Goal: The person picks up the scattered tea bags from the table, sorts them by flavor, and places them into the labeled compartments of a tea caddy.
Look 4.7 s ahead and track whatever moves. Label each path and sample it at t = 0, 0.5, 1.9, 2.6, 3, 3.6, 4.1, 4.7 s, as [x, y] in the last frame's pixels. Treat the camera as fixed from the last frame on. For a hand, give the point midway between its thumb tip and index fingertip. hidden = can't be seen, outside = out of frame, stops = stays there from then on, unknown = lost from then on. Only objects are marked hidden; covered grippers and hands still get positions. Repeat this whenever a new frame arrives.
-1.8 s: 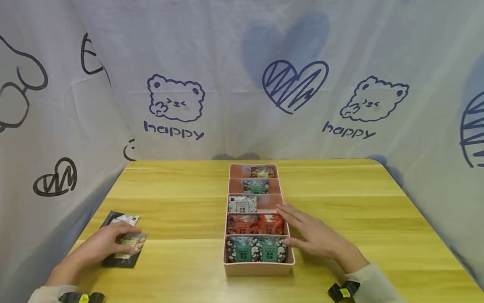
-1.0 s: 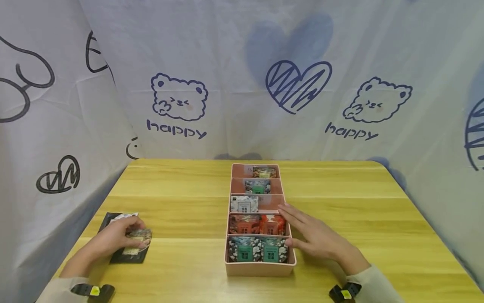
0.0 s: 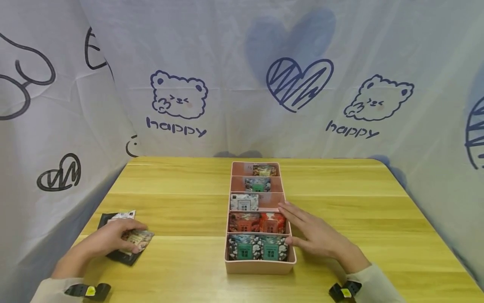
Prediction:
black and yellow tea bag packet: [132, 247] [137, 245] [163, 220] [188, 197] [198, 191] [214, 183] [225, 175] [231, 166]
left hand: [150, 234] [153, 235] [170, 203] [193, 180] [203, 175] [218, 167] [227, 160] [234, 152]

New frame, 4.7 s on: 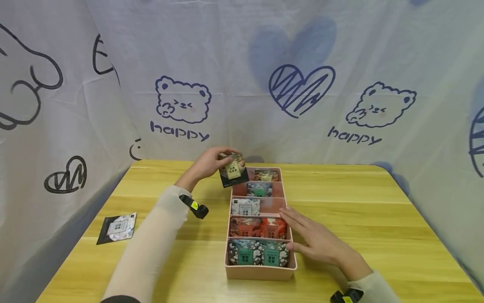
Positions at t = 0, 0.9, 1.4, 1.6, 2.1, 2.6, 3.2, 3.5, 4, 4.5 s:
black and yellow tea bag packet: [233, 170] [244, 163] [247, 170] [247, 173] stops
left hand: [235, 156] [246, 150] [250, 159] [251, 162] [251, 168] [246, 166] [232, 170] [221, 175] [196, 185] [176, 195]

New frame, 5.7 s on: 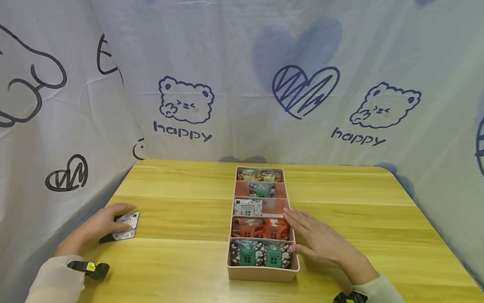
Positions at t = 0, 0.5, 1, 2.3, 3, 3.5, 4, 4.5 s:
black and white tea bag packet: [122, 227] [123, 227] [124, 228] [144, 216] [173, 200] [191, 192] [210, 187] [234, 186]
left hand: [140, 214] [141, 216] [142, 217] [153, 198] [177, 184] [193, 176] [211, 171] [234, 169]

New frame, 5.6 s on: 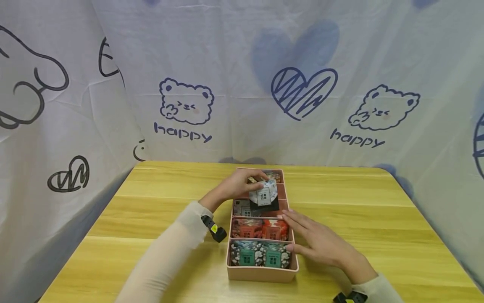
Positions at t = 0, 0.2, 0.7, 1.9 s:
black and white tea bag packet: [264, 196] [266, 201] [270, 208] [272, 211]
left hand: [264, 181] [267, 185] [272, 196] [271, 200]

